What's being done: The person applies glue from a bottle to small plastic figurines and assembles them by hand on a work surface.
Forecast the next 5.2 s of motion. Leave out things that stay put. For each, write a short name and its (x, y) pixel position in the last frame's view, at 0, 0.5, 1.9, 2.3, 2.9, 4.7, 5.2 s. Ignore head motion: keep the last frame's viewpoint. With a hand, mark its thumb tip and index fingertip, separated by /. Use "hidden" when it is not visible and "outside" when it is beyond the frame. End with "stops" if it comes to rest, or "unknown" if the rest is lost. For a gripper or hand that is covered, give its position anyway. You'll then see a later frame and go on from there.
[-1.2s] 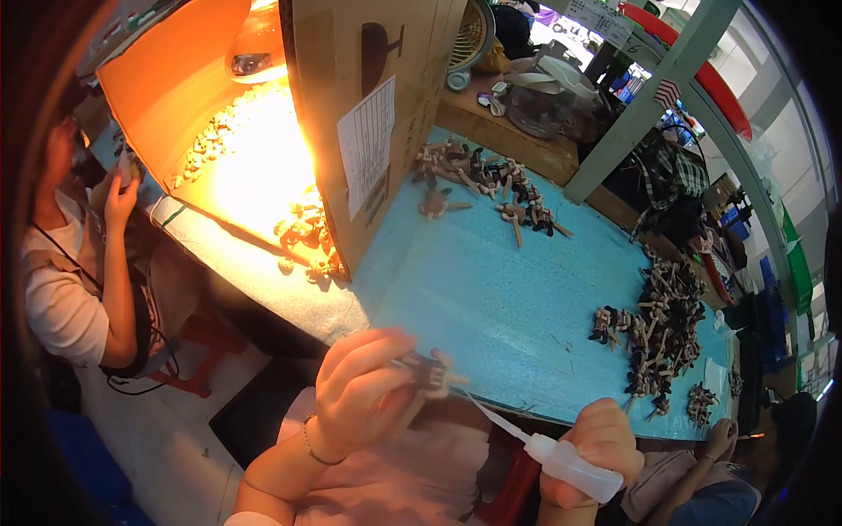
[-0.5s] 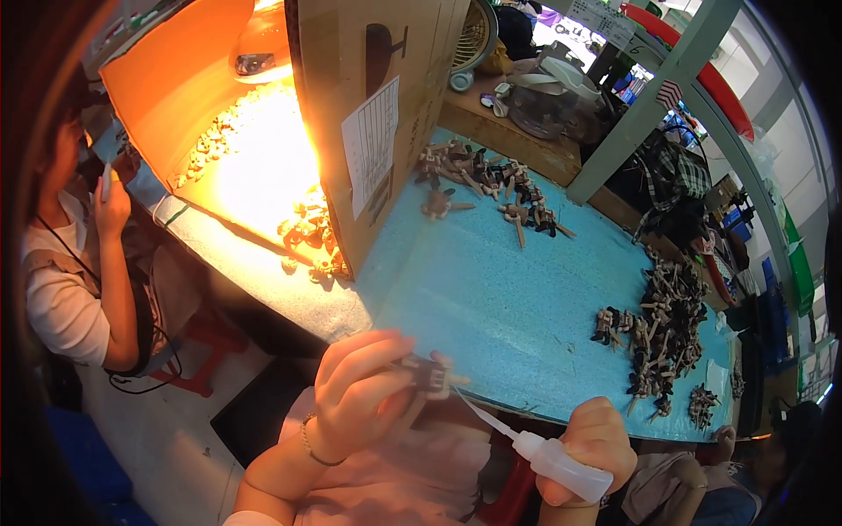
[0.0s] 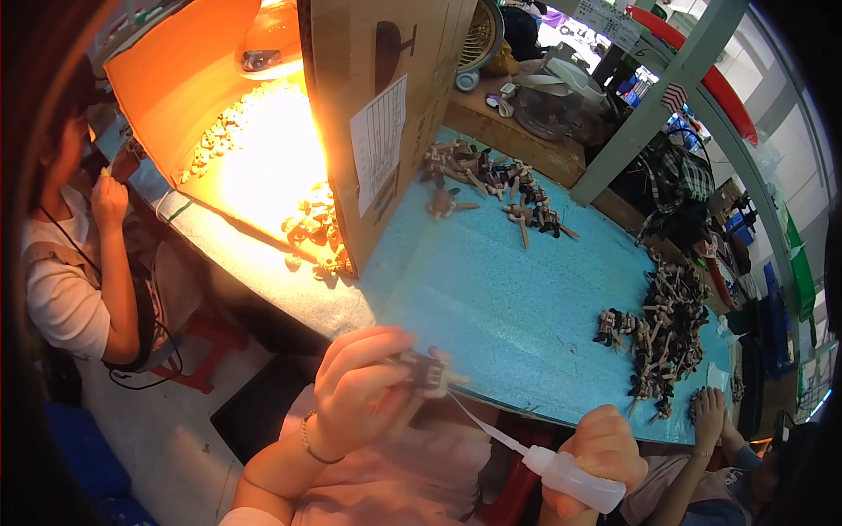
translucent white glue bottle: (576, 480) (577, 480) (577, 461) (568, 453) (599, 273) hidden hidden
dark brown and beige plastic figurine: (428, 372) (422, 374) (413, 377) (411, 374) (375, 367) (262, 358) (326, 354)
small beige plastic figurine part: (292, 262) (292, 262) (292, 262) (292, 262) (292, 262) (295, 290) (360, 321)
left hand: (404, 375)/(397, 370) (416, 381)/(397, 367) (411, 397)/(385, 368) (408, 395)/(386, 367) (385, 380)/(363, 354) (268, 377)/(254, 350) (324, 379)/(325, 346)
right hand: (544, 515)/(577, 459) (548, 490)/(565, 452) (544, 495)/(582, 435) (538, 497)/(582, 429) (597, 272)/(596, 262) (304, 293)/(296, 281) (366, 330)/(364, 308)

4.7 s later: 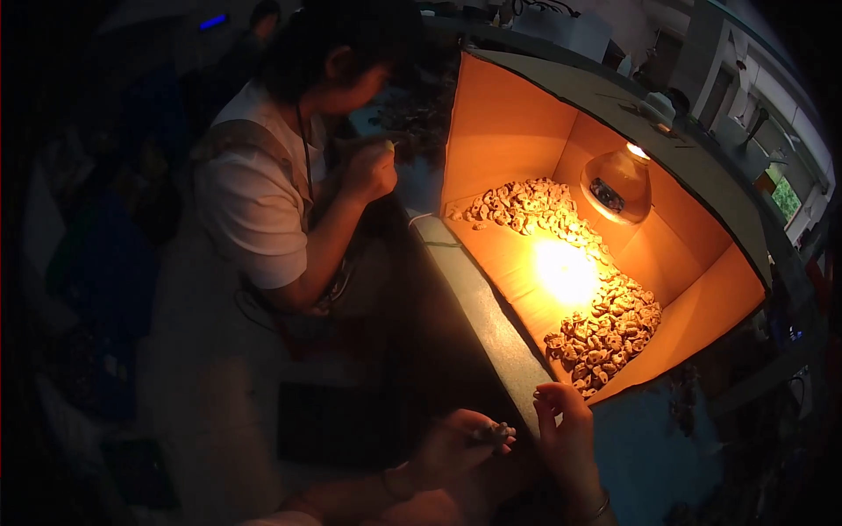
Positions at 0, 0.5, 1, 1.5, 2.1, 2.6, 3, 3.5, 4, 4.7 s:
dark brown and beige plastic figurine: (492, 434) (548, 457) (578, 486) (588, 499) (587, 503) (588, 490) (592, 489) (593, 479) (618, 497) (618, 503)
small beige plastic figurine part: (539, 396) (590, 448) (601, 477) (607, 490) (601, 496) (603, 479) hidden hidden hidden hidden
left hand: (485, 449)/(490, 425) (535, 473)/(549, 451) (567, 501)/(584, 479) (568, 515)/(585, 497) (565, 517)/(582, 498) (576, 495)/(585, 482) (578, 495)/(591, 480) (576, 488)/(586, 473) (594, 498)/(609, 477) outside/(630, 480)
right hand: (543, 401)/(544, 389) (589, 455)/(595, 440) (610, 474)/(621, 467) (600, 501)/(617, 488) (598, 508)/(613, 495) (599, 501)/(615, 490) (604, 494)/(617, 484) (590, 503)/(621, 478) (593, 519)/(629, 477) outside/(623, 481)

